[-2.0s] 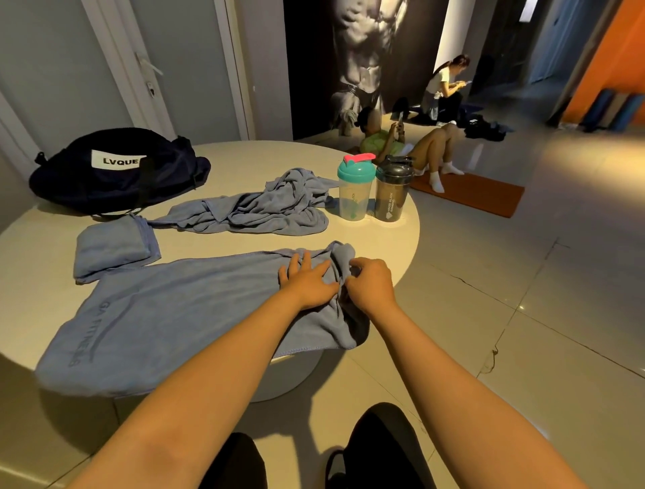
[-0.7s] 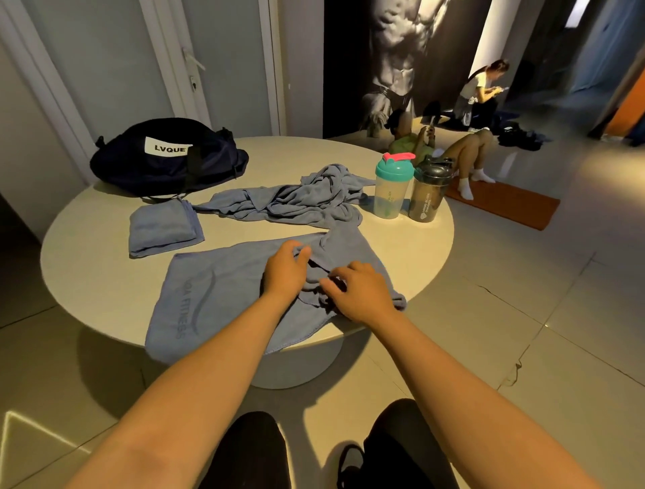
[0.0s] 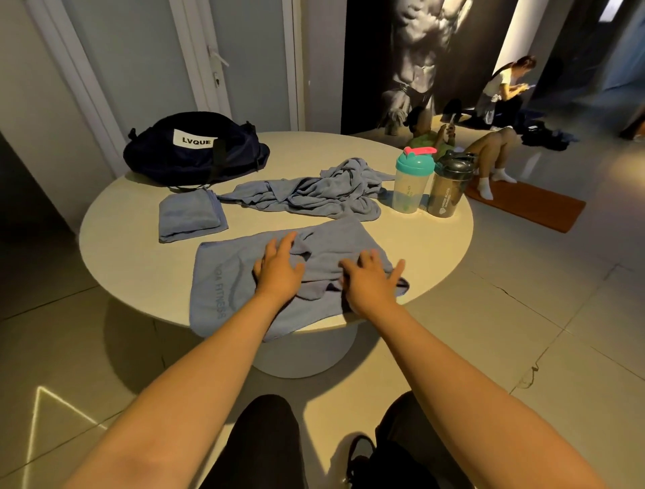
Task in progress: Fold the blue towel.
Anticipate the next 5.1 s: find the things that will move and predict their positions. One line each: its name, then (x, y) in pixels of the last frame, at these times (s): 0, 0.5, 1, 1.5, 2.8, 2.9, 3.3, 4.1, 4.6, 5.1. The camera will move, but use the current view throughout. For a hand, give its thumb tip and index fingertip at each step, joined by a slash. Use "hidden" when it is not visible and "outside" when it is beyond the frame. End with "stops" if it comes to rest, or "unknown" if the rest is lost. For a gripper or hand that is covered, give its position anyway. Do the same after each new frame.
blue towel: (302, 279) (311, 279) (296, 288) (318, 270) (324, 264) (323, 264) (316, 267) (313, 268) (306, 270) (299, 271)
left hand: (301, 261)/(294, 234) (263, 249)/(265, 235) (244, 265)/(243, 247) (292, 252)/(280, 231) (251, 284)/(252, 274) (245, 283)/(250, 275) (231, 287)/(241, 276) (240, 295)/(248, 281) (231, 300)/(238, 281) (257, 301)/(272, 297)
right hand: (348, 278)/(345, 260) (332, 282)/(334, 279) (294, 275)/(296, 278) (323, 268)/(339, 250) (272, 296)/(275, 282) (273, 298)/(279, 278) (276, 300)/(278, 279) (265, 306)/(268, 286) (268, 308)/(273, 284) (309, 303)/(303, 293)

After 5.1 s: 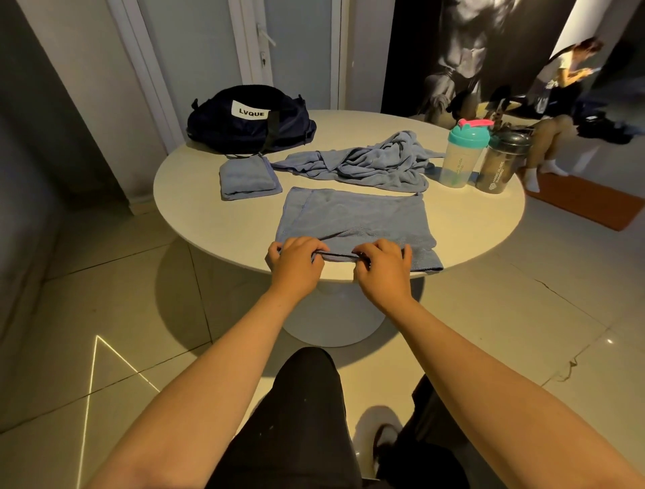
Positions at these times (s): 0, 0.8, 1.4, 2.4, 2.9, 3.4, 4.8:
blue towel: (355, 227) (357, 226) (353, 230) (354, 239) (355, 237) (356, 238) (368, 240)
left hand: (315, 251)/(328, 249) (352, 260)/(362, 255) (398, 246)/(391, 228) (401, 201)/(403, 198) (376, 187)/(380, 184) (374, 195)/(370, 185) (296, 206)/(302, 200)
right hand: (362, 257)/(356, 249) (380, 263)/(373, 256) (444, 264)/(434, 247) (413, 211)/(416, 201) (396, 210)/(409, 200) (403, 211)/(415, 202) (352, 215)/(365, 206)

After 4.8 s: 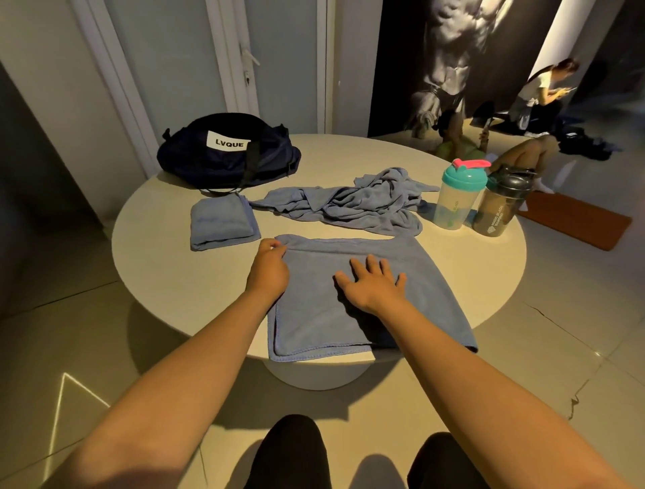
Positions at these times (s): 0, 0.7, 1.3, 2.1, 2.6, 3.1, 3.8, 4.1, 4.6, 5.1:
blue towel: (358, 297) (356, 293) (362, 291) (362, 292) (361, 294) (362, 295) (345, 292) stops
left hand: (276, 257)/(283, 249) (285, 264)/(288, 247) (279, 268)/(285, 246) (284, 275)/(282, 261) (278, 293)/(281, 282) (267, 293)/(283, 284) (297, 326)/(305, 314) (307, 325)/(314, 323) (292, 330)/(310, 325) (287, 336)/(314, 329)
right hand: (339, 273)/(354, 258) (335, 248)/(327, 240) (325, 244)/(326, 233) (309, 269)/(315, 258) (308, 306)/(318, 296) (312, 327)/(313, 314) (356, 328)/(353, 321) (347, 338)/(344, 330) (355, 341)/(349, 326) (372, 341)/(360, 328)

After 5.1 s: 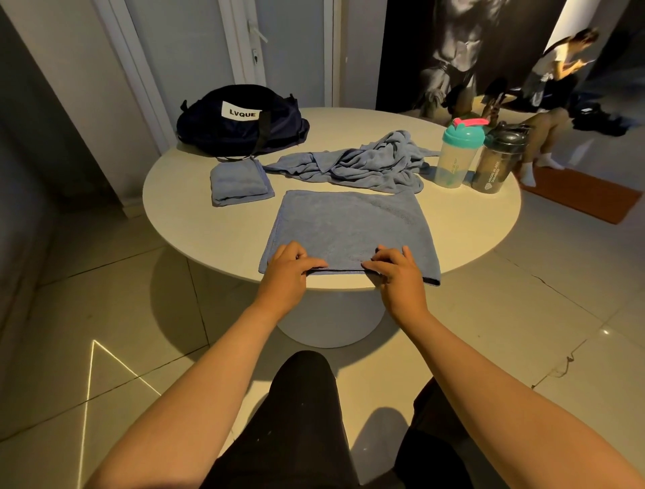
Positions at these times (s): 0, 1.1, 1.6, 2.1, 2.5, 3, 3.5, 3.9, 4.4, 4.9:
blue towel: (350, 232) (349, 232) (347, 236) (349, 242) (348, 240) (347, 235) (343, 233) (323, 233) (333, 226) (343, 218)
left hand: (301, 269)/(324, 263) (321, 241)/(322, 224) (351, 212)/(349, 199) (353, 219)/(345, 202) (358, 222)/(345, 204) (390, 243)/(385, 224) (380, 225)/(381, 213) (307, 218)/(303, 209) (323, 224)/(317, 210) (327, 233)/(338, 223)
right hand: (374, 274)/(364, 263) (343, 241)/(362, 226) (367, 214)/(373, 210) (385, 201)/(399, 193) (373, 210)/(380, 204) (417, 232)/(416, 222) (408, 214)/(404, 196) (333, 208)/(319, 190) (344, 238)/(341, 223) (347, 250)/(348, 230)

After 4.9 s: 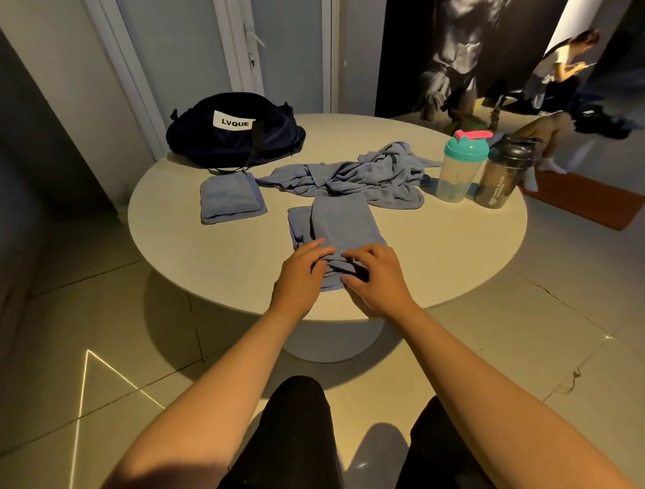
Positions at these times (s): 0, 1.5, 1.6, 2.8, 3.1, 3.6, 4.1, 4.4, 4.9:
blue towel: (338, 240) (330, 254) (330, 255) (320, 252) (333, 245) (341, 241) (340, 246) (340, 244) (343, 240)
left hand: (321, 257)/(333, 246) (320, 226)/(321, 216) (322, 228)/(323, 217) (296, 235)/(287, 221) (321, 243)/(319, 226) (314, 258)/(322, 248) (310, 270)/(316, 254) (329, 284)/(324, 264) (330, 272)/(332, 251)
right hand: (342, 275)/(344, 253) (339, 241)/(343, 230) (334, 245)/(338, 230) (314, 245)/(317, 231) (336, 248)/(342, 247) (351, 260)/(348, 247) (343, 270)/(344, 258) (349, 275)/(348, 262) (373, 283)/(363, 271)

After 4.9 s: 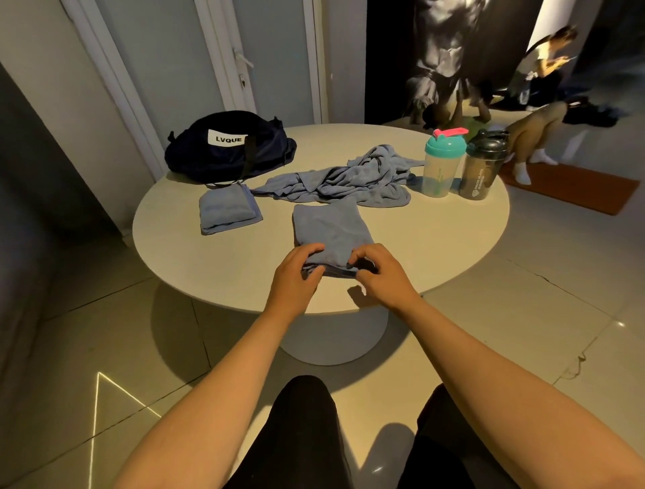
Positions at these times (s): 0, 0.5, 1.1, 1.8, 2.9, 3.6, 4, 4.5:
blue towel: (332, 237) (325, 224) (321, 219) (324, 223) (294, 249) (283, 237) (241, 192) (211, 192)
left hand: (322, 267)/(322, 248) (304, 219)/(302, 208) (308, 217)/(294, 186) (309, 224)/(301, 201) (275, 235)/(276, 230) (291, 238)/(287, 240) (239, 202)/(235, 190) (216, 198)/(212, 190)
right hand: (362, 274)/(352, 264) (347, 228)/(347, 212) (348, 202)/(353, 196) (342, 214)/(344, 206) (320, 234)/(328, 233) (299, 230)/(297, 228) (261, 188)/(258, 184) (224, 204)/(224, 208)

